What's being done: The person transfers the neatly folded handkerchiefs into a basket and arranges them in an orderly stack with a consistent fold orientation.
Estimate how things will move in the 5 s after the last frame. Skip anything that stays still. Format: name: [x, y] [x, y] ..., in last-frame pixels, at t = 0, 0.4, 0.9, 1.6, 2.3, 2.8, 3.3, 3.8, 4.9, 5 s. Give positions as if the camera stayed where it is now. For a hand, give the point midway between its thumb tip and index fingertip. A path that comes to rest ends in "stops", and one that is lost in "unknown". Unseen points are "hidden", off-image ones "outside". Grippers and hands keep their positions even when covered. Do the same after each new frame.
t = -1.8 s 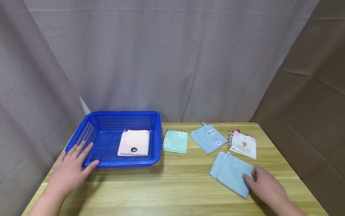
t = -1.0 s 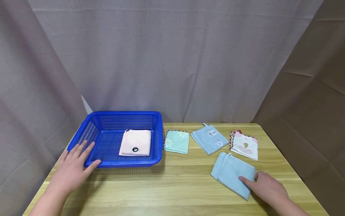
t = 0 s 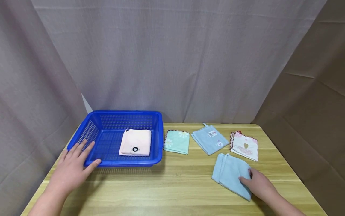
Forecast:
plain light blue handkerchief: [232, 175] [233, 175] [233, 176] [232, 174] [233, 173] [233, 172] [232, 169] [226, 163] [209, 155] [208, 154]
right hand: [248, 175] [249, 173] [248, 173] [245, 166] [246, 163] [246, 163] [245, 159] [240, 153] [224, 145] [223, 144]

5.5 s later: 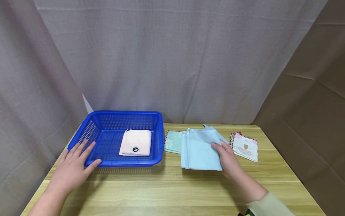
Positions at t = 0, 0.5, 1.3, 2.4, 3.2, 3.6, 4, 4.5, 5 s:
plain light blue handkerchief: [201, 149] [192, 147] [180, 143] [161, 139] [152, 136] [146, 136] [140, 137] [135, 136] [132, 136]
right hand: [215, 141] [207, 139] [196, 135] [177, 131] [167, 128] [160, 128] [153, 127] [148, 126] [145, 127]

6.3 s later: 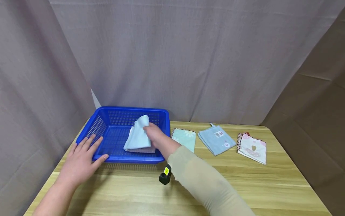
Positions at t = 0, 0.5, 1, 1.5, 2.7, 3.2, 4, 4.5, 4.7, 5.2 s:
right hand: [150, 126] [154, 127] [158, 122] [150, 121] [151, 142] [165, 150] [189, 156] [197, 154] [197, 152] [200, 145]

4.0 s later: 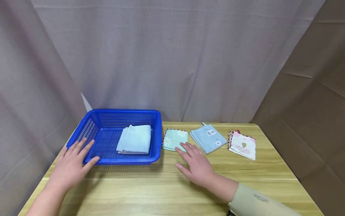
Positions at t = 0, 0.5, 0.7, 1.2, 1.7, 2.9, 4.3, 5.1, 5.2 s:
right hand: [181, 155] [188, 153] [189, 151] [192, 144] [191, 140] [189, 140] [189, 139] stops

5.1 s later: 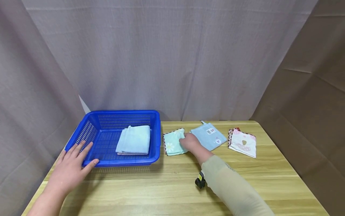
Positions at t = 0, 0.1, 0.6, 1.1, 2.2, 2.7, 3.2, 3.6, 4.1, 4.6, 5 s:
mint green floral handkerchief: [175, 142] [175, 142] [175, 141] [177, 141] [180, 137] [181, 136] [181, 133] [179, 131] [176, 128] [169, 128] [161, 127]
right hand: [188, 136] [188, 136] [186, 134] [189, 134] [193, 131] [194, 129] [194, 127] [194, 124] [191, 122] [184, 121] [176, 121]

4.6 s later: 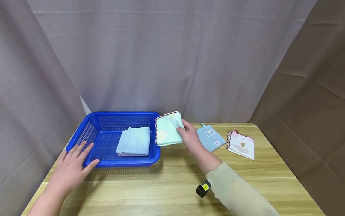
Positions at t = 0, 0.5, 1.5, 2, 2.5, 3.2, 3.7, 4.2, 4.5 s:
mint green floral handkerchief: [169, 129] [162, 128] [147, 130] [141, 130] [137, 129] [133, 130] [130, 131] stops
right hand: [184, 122] [176, 122] [161, 125] [155, 126] [150, 125] [146, 125] [143, 126] stops

